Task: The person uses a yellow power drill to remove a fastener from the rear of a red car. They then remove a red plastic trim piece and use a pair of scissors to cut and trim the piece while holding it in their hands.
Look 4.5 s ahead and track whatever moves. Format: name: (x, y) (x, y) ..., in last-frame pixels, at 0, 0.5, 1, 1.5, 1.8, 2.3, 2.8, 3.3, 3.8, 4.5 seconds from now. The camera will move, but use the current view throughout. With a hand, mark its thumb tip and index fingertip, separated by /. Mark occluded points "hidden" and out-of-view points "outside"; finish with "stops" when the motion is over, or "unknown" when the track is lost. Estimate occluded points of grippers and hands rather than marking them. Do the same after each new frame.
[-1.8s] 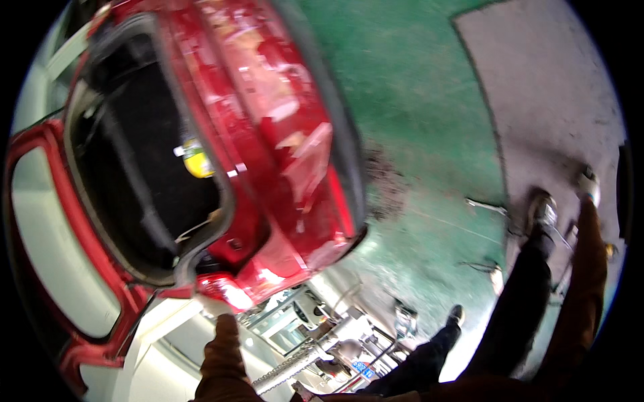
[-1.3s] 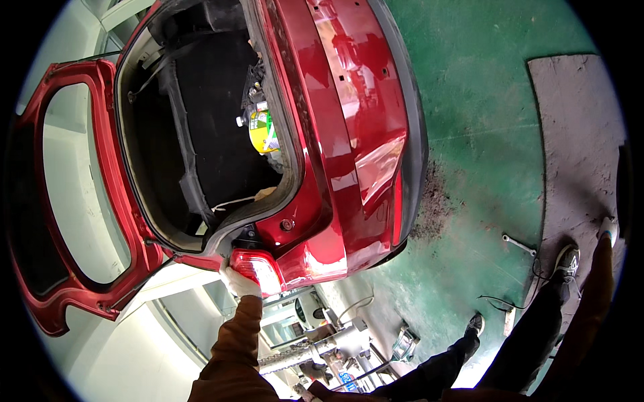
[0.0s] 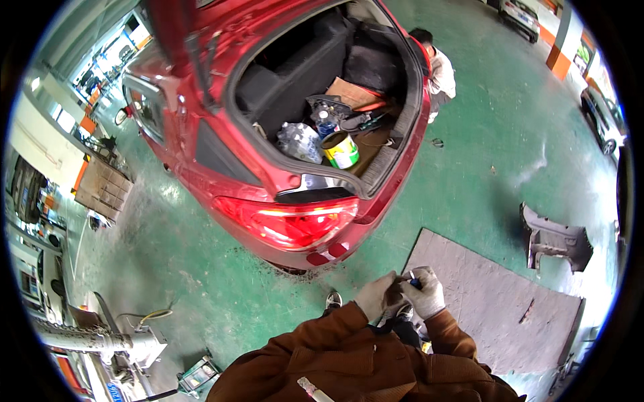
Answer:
black and blue screwdriver: (413, 282) (334, 281) (343, 254) (378, 230) (367, 231) (352, 226) (331, 198) (326, 195) stops
left hand: (389, 273)/(399, 279) (321, 271)/(325, 267) (310, 237)/(312, 228) (345, 225)/(345, 219) (340, 221)/(341, 219) (328, 214)/(330, 213) (314, 195)/(318, 195) (317, 196)/(321, 193) (313, 195)/(322, 194) (325, 196)/(331, 194)
right hand: (407, 285)/(410, 278) (327, 289)/(326, 273) (338, 263)/(337, 243) (377, 236)/(367, 225) (368, 234)/(358, 222) (352, 229)/(346, 216) (329, 201)/(330, 195) (324, 195)/(325, 193) (323, 194)/(325, 193) (324, 198)/(328, 188)

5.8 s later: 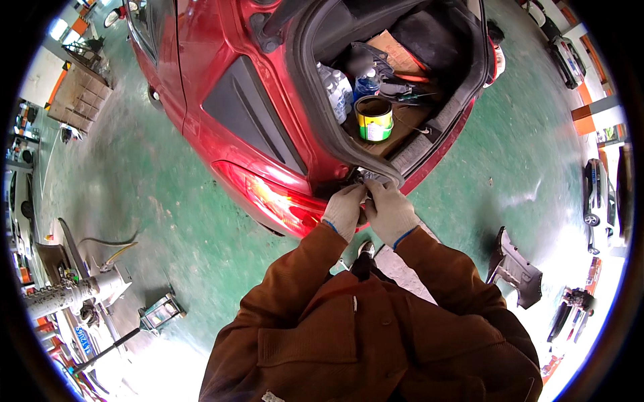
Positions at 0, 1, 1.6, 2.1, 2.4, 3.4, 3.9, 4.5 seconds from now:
left hand: (364, 190)/(374, 193) (359, 188)/(367, 196) (345, 177)/(365, 186) (341, 173)/(364, 183) (339, 173)/(361, 184) (341, 174)/(362, 186) (341, 173)/(363, 186) (339, 169)/(360, 183)
right hand: (371, 202)/(371, 184) (367, 194)/(363, 188) (371, 195)/(368, 195) (368, 199)/(366, 183) (365, 197)/(360, 187) (361, 194)/(357, 181) (362, 197)/(356, 187) (368, 197)/(362, 182)

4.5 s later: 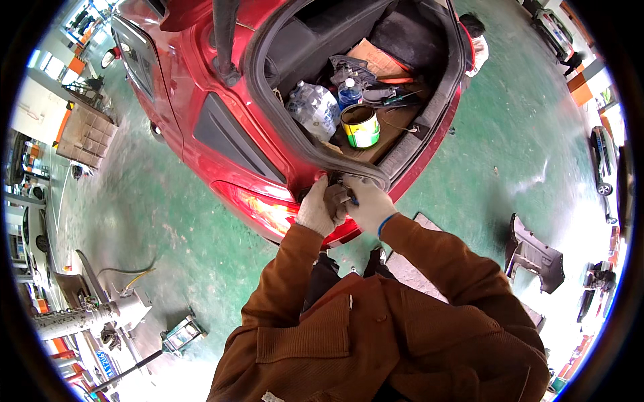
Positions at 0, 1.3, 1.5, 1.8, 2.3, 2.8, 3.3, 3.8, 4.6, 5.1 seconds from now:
left hand: (323, 175)/(344, 186) (320, 184)/(337, 189) (307, 189)/(320, 189) stops
right hand: (353, 198)/(346, 184) (353, 193)/(351, 191) (353, 191)/(351, 193) (356, 191)/(350, 188) (360, 191)/(358, 186) (354, 195)/(355, 186) (352, 198)/(356, 190) (362, 184)/(354, 196) (353, 190)/(349, 191) (350, 192)/(351, 180)

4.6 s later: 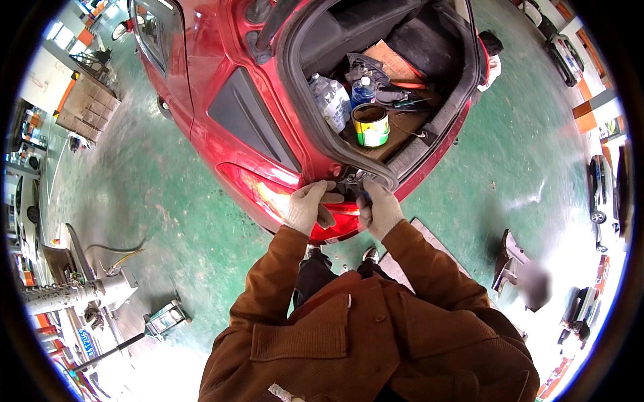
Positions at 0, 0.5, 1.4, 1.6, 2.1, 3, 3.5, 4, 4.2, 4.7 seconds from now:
black and blue screwdriver: (360, 191) (357, 187) (354, 188) (360, 191) (358, 184) (354, 182) (357, 181) (393, 250) (401, 266) (413, 293)
left hand: (321, 181)/(332, 186) (319, 181)/(330, 186) (320, 181)/(332, 187) (321, 182)/(333, 187) (282, 198)/(292, 206) (274, 194)/(280, 209) (275, 193)/(279, 205) (320, 206)/(315, 214) (324, 204)/(314, 201) (368, 197)/(349, 191)
right hand: (362, 186)/(357, 187) (360, 188)/(361, 177) (360, 188)/(356, 184) (361, 183)/(359, 184) (358, 189)/(357, 181) (358, 185)/(357, 179) (360, 185)/(362, 185) (408, 301)/(410, 298) (399, 321)/(400, 320) (416, 283)/(417, 280)

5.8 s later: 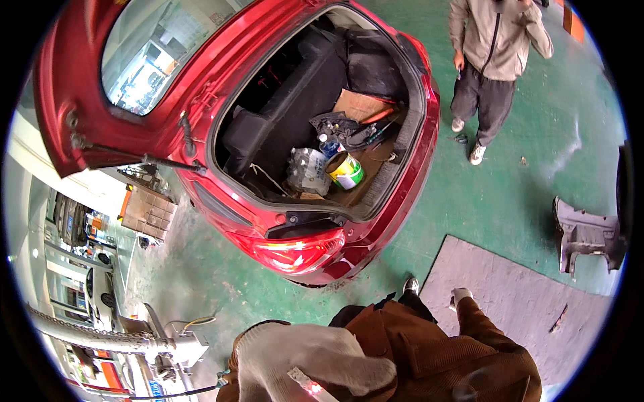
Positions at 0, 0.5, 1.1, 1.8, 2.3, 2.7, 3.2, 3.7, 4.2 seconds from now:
lit cigarette: (311, 386) (283, 381) (319, 372) hidden hidden (308, 359) hidden hidden hidden
left hand: outside/(346, 398) (179, 371)/(192, 361) (295, 359)/(302, 360) (321, 363)/(311, 352) (313, 353)/(313, 350) (317, 357)/(315, 354) (337, 378)/(332, 374) (294, 342)/(295, 341) (270, 301)/(271, 304)
right hand: (449, 291)/(448, 292) (443, 314)/(444, 313) (421, 319)/(423, 313) (403, 305)/(406, 302) (432, 325)/(434, 324) (384, 309)/(385, 308) (377, 304)/(378, 302) (429, 321)/(429, 314) (377, 370)/(379, 370)

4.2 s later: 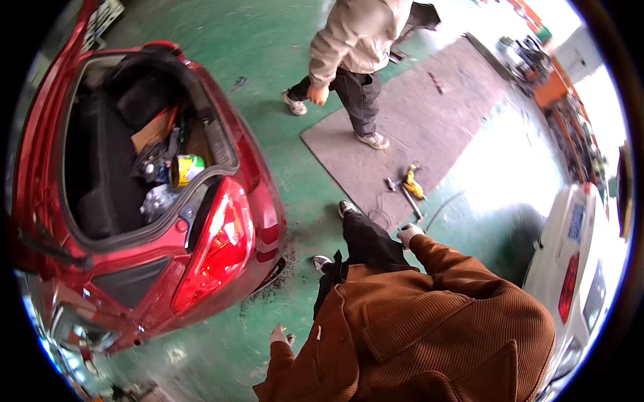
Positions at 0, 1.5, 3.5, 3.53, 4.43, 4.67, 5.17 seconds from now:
left hand: (278, 322)/(283, 324) (295, 295)/(289, 294) (289, 308)/(287, 306) (290, 309)/(288, 309) (317, 323)/(312, 322) (340, 310)/(337, 310) (376, 287)/(371, 292)
right hand: (397, 234)/(399, 234) (422, 279)/(424, 280) (419, 316)/(423, 318) (420, 315)/(423, 316) (416, 330)/(415, 330) (414, 335)/(414, 336) (433, 338)/(434, 342)

